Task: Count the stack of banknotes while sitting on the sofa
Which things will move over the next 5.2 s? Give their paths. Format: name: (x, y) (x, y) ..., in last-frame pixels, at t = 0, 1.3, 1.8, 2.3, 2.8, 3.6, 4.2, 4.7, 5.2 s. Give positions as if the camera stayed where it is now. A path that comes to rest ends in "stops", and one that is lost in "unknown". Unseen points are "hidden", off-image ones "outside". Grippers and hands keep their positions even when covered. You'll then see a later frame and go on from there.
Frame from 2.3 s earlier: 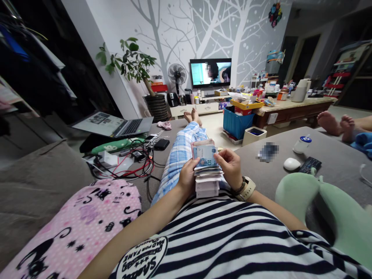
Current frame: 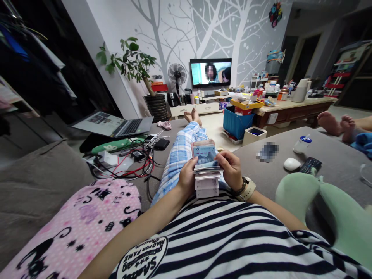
stack of banknotes: (206, 168) (209, 169) (212, 171) (212, 171) (208, 170) stops

